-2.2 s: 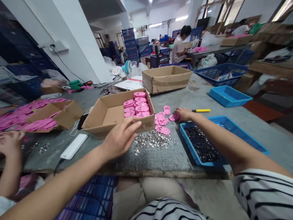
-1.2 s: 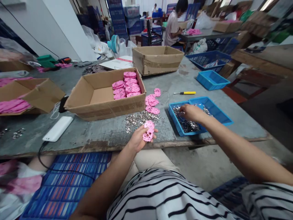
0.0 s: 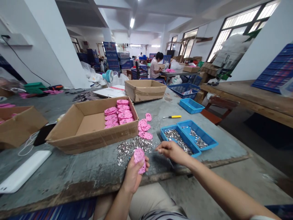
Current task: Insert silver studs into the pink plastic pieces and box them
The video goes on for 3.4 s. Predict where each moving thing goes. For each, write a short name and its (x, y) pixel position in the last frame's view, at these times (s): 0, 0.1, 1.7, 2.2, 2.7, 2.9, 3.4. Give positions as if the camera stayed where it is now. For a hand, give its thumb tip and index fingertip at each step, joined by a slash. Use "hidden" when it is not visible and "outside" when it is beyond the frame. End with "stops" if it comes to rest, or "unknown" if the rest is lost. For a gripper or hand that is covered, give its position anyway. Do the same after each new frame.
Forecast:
pink plastic piece: (140, 161) (141, 161) (141, 158) (141, 157) (137, 159) (132, 159) (132, 160)
left hand: (146, 159)/(143, 155) (148, 160)/(144, 155) (149, 159)/(144, 155) (150, 158)/(144, 154) (146, 157)/(140, 155) (140, 160)/(135, 157) (139, 162)/(134, 158)
right hand: (157, 150)/(157, 151) (154, 156)/(153, 156) unknown

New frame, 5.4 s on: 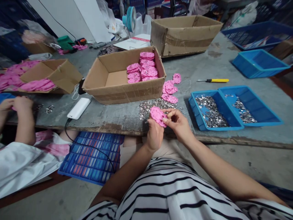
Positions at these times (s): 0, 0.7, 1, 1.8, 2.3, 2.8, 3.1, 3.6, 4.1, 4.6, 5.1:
pink plastic piece: (158, 116) (161, 119) (161, 120) (160, 120) (160, 121) (158, 124) (157, 124) (157, 124) (157, 119) (159, 119) (161, 120)
left hand: (146, 114)/(160, 107) (150, 117)/(163, 110) (151, 117)/(162, 111) (151, 116)/(163, 114) (156, 117)/(163, 115) (168, 122)/(163, 120) (169, 123)/(162, 120) (167, 126)/(161, 120) (149, 110)/(160, 111) (143, 111)/(159, 104) (145, 111)/(163, 104)
right hand: (161, 119)/(167, 120) (201, 111)/(200, 113) (203, 110)/(202, 110) (240, 101)/(234, 103) (227, 100)/(226, 101) (165, 123)/(167, 127) (167, 123)/(166, 127) (166, 123)/(167, 127) (164, 118)/(169, 122) (162, 121)/(167, 125) (162, 122)/(168, 125)

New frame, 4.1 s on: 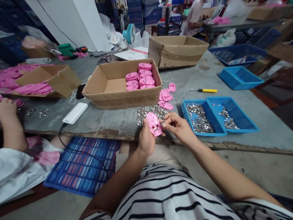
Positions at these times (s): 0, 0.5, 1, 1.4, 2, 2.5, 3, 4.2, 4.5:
pink plastic piece: (154, 124) (156, 124) (158, 125) (158, 126) (157, 124) (158, 125) (158, 124) (158, 127) (159, 129)
left hand: (147, 115)/(157, 116) (142, 116)/(156, 110) (143, 117)/(159, 111) (145, 117)/(161, 113) (148, 121)/(157, 112) (149, 120)/(156, 114) (149, 117)/(159, 113) (163, 128)/(159, 122) (167, 130)/(162, 125)
right hand: (161, 124)/(165, 127) (159, 126)/(164, 130) (159, 127)/(164, 130) (162, 127)/(163, 131) (164, 124)/(165, 128) (162, 125)/(164, 129) (162, 125)/(163, 128) (195, 109)/(196, 112) (167, 126)/(169, 129)

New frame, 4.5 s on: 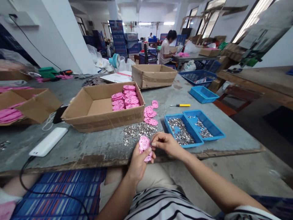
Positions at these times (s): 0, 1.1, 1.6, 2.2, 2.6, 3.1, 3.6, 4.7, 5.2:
pink plastic piece: (145, 147) (140, 140) (140, 140) (142, 140) (142, 140) (133, 139) (131, 141) (137, 139) (133, 139)
small silver stud: hidden (149, 136) (156, 133) (160, 130) hidden hidden hidden hidden hidden
left hand: (153, 147)/(148, 142) (135, 136)/(140, 128) (136, 136)/(138, 128) (135, 136)/(141, 129) (137, 136)/(142, 130) (127, 136)/(132, 129) (124, 139)/(130, 133) (147, 139)/(141, 138) (145, 138)/(138, 138)
right hand: (152, 143)/(154, 145) (146, 139)/(151, 143) (154, 133)/(158, 136) (159, 131)/(161, 134) (179, 128)/(179, 129) (166, 129)/(162, 129) (152, 130)/(151, 131) (144, 140)/(145, 141) (145, 137)/(147, 141)

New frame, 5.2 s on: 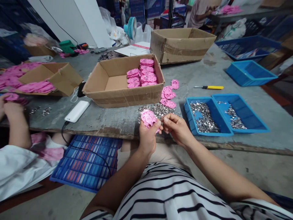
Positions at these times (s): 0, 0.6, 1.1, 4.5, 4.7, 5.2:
pink plastic piece: (149, 119) (149, 120) (150, 120) (157, 124) (159, 123) (152, 122)
left hand: (163, 120)/(154, 119) (140, 122)/(152, 112) (143, 127)/(154, 110) (163, 126)/(159, 120) (165, 124)/(160, 119) (163, 124)/(154, 119)
right hand: (163, 119)/(164, 123) (161, 119)/(163, 124) (156, 121)/(159, 128) (232, 104)/(234, 107) (201, 105)/(206, 108) (164, 122)/(165, 126)

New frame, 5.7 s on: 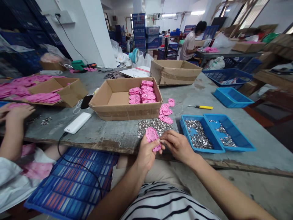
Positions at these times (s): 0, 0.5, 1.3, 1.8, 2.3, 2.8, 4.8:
pink plastic piece: (153, 138) (154, 140) (152, 138) (152, 137) (158, 142) (160, 143) (135, 87)
left hand: (163, 139)/(156, 135) (164, 142)/(157, 136) (161, 142)/(154, 136) (162, 139)/(154, 134) (156, 135)/(158, 128) (159, 137)/(161, 129) (132, 88)/(134, 85)
right hand: (161, 139)/(160, 141) (162, 142)/(164, 145) (160, 140)/(163, 144) (161, 137)/(164, 142) (162, 140)/(163, 144) (163, 142)/(165, 146) unknown

